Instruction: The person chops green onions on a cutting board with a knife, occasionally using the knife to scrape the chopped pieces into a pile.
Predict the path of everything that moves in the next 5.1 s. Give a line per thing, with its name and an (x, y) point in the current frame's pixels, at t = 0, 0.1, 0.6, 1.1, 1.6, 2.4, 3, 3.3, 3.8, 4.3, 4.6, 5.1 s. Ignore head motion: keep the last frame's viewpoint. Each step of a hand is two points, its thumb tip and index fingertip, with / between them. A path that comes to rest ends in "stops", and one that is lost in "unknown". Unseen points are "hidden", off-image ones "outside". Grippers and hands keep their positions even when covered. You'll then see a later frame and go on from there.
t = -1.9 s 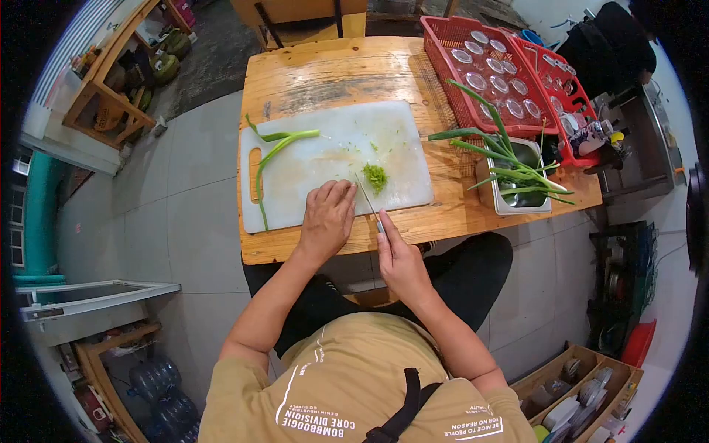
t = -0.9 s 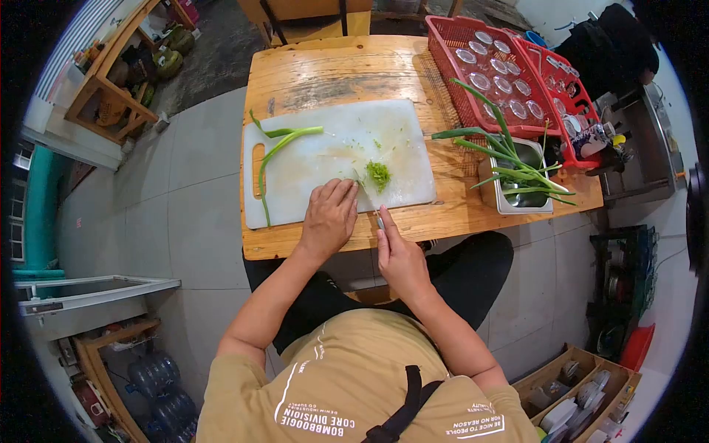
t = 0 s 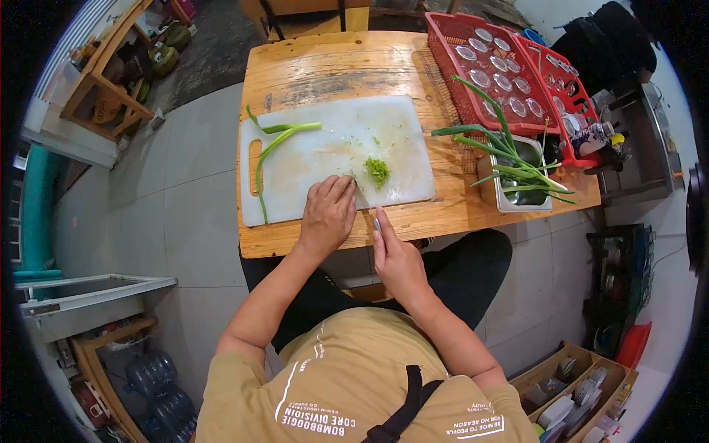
small kitchen knife: (368, 204) (367, 200) (370, 205) (369, 205) (369, 205) (369, 207) (370, 208) (370, 210) (383, 199) (395, 196) (394, 184) (395, 184)
left hand: (352, 199)/(353, 182) (351, 197)/(352, 181) (351, 198)/(351, 181) (351, 197)/(351, 181) (351, 198)/(350, 180) (349, 197)/(349, 181) (348, 196)/(350, 181) (348, 194)/(350, 181) (362, 190)/(363, 174) (376, 188)/(373, 168) (372, 169)/(371, 154) (373, 169)/(365, 152)
right hand: (374, 233)/(379, 204) (373, 228)/(378, 199) (378, 233)/(380, 206) (375, 233)/(379, 204) (377, 233)/(380, 206) (375, 232)/(380, 204) (380, 227)/(379, 207) (376, 232)/(379, 209) (390, 225)/(393, 202) (401, 220)/(405, 202) (400, 205)/(402, 188) (403, 209)/(405, 185)

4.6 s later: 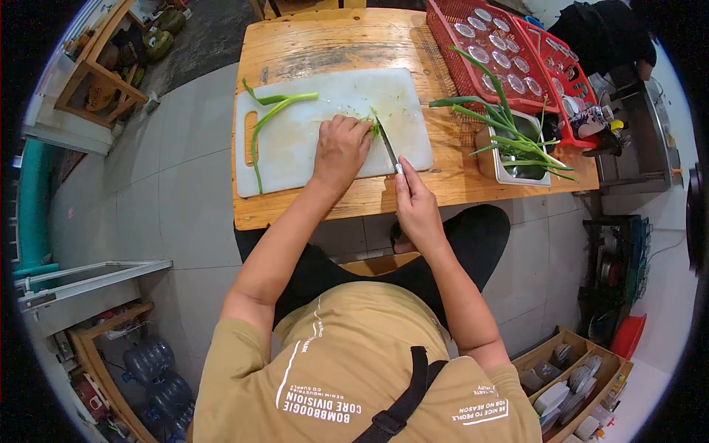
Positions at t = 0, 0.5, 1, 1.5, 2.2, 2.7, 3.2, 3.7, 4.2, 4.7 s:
right hand: (398, 172)/(400, 156) (401, 176)/(402, 153) (394, 175)/(395, 145) (390, 181)/(388, 149) (394, 162)/(392, 138) (395, 164)/(393, 139) (396, 167)/(394, 143) (392, 169)/(392, 144) (387, 173)/(385, 147) (386, 173)/(386, 145)

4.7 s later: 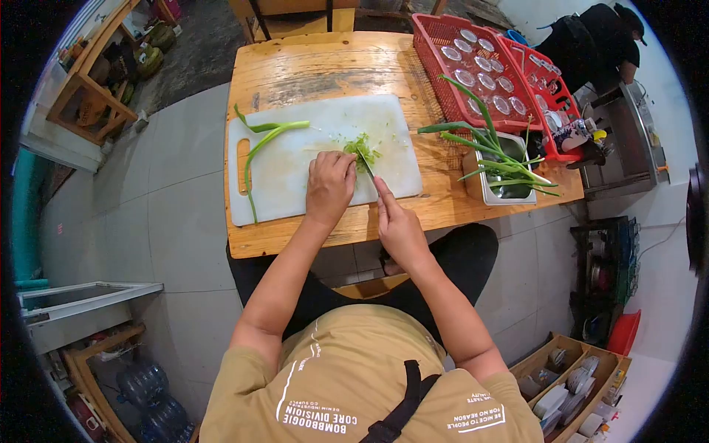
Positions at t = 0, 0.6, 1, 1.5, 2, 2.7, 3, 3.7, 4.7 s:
small kitchen knife: (371, 174) (371, 173) (369, 172) (366, 175) (364, 160) (363, 160) (363, 161) (362, 164) (358, 163)
left hand: (353, 165)/(351, 155) (347, 175)/(344, 166) (354, 173)/(348, 169) (335, 160)/(335, 149) (341, 164)/(339, 156) stops
right hand: (378, 201)/(377, 174) (376, 203)/(375, 174) (375, 201)/(374, 173) (372, 202)/(372, 173) (373, 190)/(373, 160) (372, 195)/(369, 159) (374, 198)/(370, 163) (373, 198)/(370, 167) (368, 200)/(364, 163)

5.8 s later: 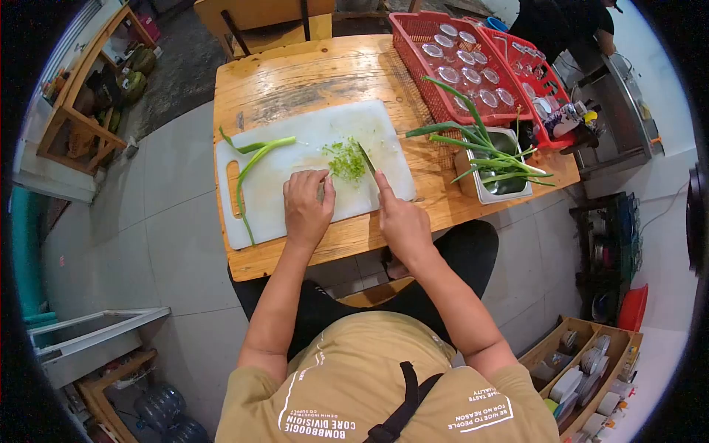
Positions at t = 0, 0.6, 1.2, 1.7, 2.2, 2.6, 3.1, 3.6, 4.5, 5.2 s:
right hand: (383, 206)/(381, 168) (380, 204)/(380, 171) (382, 211)/(379, 175) (383, 210)/(382, 172) (382, 206)/(380, 173) (381, 197)/(379, 168) (387, 188)/(385, 157) (380, 181)/(377, 153) (377, 199)/(373, 169) (374, 212)/(370, 178)

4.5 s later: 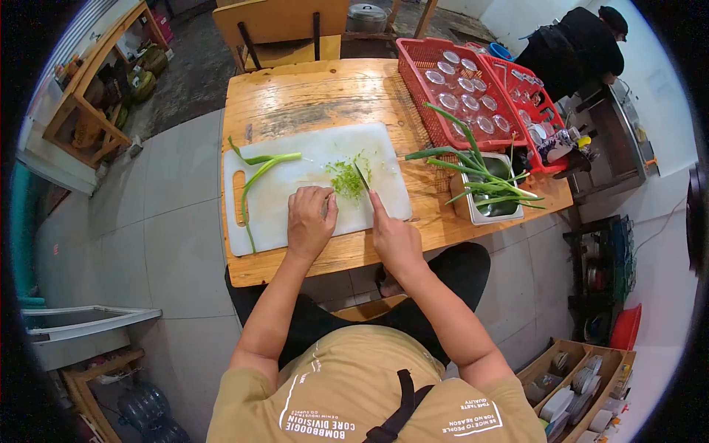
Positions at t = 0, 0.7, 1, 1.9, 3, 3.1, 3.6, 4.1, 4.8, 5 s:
small kitchen knife: (367, 186) (361, 190) (362, 198) (358, 196) (360, 196) (359, 208) (358, 202) (362, 199) (346, 188) (349, 201)
right hand: (375, 217)/(373, 188) (372, 229)/(369, 197) (371, 234)/(369, 201) (368, 231)/(366, 199) (370, 233)/(370, 197) (370, 240)/(370, 205) (367, 235)/(365, 204) (372, 233)/(370, 199) (356, 218)/(353, 188) (362, 235)/(357, 201)

